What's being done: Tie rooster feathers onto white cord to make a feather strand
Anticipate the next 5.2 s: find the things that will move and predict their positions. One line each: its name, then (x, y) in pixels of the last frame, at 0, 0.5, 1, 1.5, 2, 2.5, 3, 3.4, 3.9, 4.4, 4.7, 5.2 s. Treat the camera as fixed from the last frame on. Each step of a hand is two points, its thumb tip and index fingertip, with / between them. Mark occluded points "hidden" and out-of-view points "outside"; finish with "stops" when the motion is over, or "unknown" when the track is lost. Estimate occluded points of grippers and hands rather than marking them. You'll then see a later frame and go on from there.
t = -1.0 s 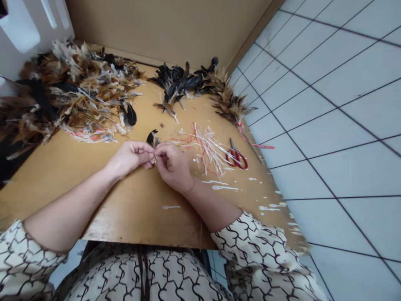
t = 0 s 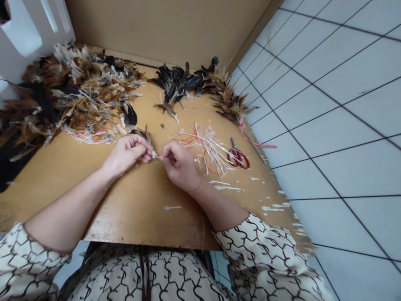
brown and black feather bunch: (147, 140) (151, 139) (164, 118) (169, 104) (166, 105) stops
long curved black feather: (125, 115) (125, 115) (125, 115) (125, 115) (123, 111) (130, 103) (162, 120) (172, 123) (169, 125) stops
small tan feather bunch: hidden hidden hidden hidden hidden (133, 122) (154, 133) (159, 134) stops
left hand: (149, 149)/(148, 148) (151, 146)/(148, 146) (150, 143)/(146, 141) (122, 127)/(119, 122) (108, 120)/(104, 113) (118, 124)/(114, 119) (157, 145)/(149, 143) (161, 144)/(154, 141) (159, 147)/(151, 143) (156, 148)/(151, 145) (153, 145)/(149, 144) (159, 148)/(151, 146)
right hand: (165, 156)/(166, 159) (156, 154)/(158, 154) (158, 135)/(168, 140) (171, 111)/(175, 114) (125, 113)/(129, 118) (129, 115)/(133, 119) (147, 135)/(158, 139) (153, 135)/(159, 138) (151, 138)/(158, 141) stops

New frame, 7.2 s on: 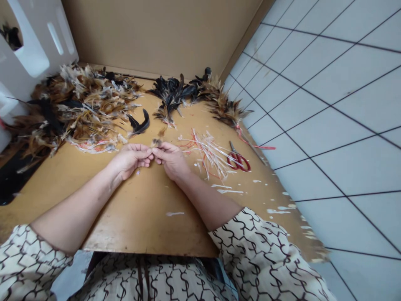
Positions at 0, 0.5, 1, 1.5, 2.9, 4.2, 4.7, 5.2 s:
long curved black feather: (145, 125) (145, 125) (131, 110) (145, 118) stops
left hand: (157, 152)/(153, 153) (127, 137)/(127, 138) (118, 127)/(119, 131) (119, 140)/(125, 140) (155, 147)/(150, 148) (157, 151)/(153, 155) (124, 140)/(121, 141) (119, 129)/(118, 132)

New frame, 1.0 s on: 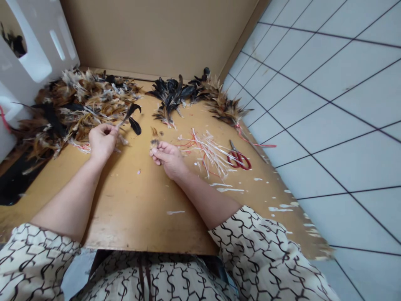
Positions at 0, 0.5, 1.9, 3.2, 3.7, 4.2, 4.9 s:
long curved black feather: (130, 112) (144, 119) stops
left hand: (118, 128)/(119, 132) (120, 141)/(126, 141) (154, 147)/(150, 148) (157, 151)/(152, 155) (125, 141)/(121, 142) (119, 130)/(118, 133) (155, 147)/(146, 147)

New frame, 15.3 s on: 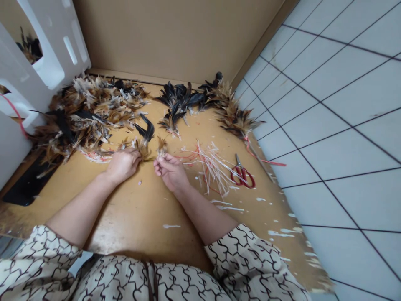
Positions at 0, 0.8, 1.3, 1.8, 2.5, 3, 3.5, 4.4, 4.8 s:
small tan feather bunch: (161, 148) (160, 148) (156, 150) (146, 145) (129, 135) (128, 134) (134, 138) (139, 140) (139, 140)
loose clump of brown feathers: (142, 150) (146, 152) (140, 150) (139, 154) (136, 159) (133, 166) stops
slender brown feather: hidden hidden hidden hidden hidden hidden (151, 152) (156, 144) (154, 145)
left hand: (139, 157)/(141, 160) (144, 154)/(145, 150) (157, 163)/(153, 163) (145, 154)/(141, 158) (131, 143)/(128, 146) (128, 143)/(126, 145) (133, 145)/(131, 148) (140, 148)/(136, 150) (140, 148)/(136, 151)
right hand: (156, 157)/(159, 161) (154, 157)/(157, 161) (149, 161)/(154, 164) (150, 159)/(151, 159) (151, 155)/(148, 156) (161, 153)/(157, 155) (153, 152)/(149, 149) (152, 144)/(158, 146) (155, 143)/(161, 144)

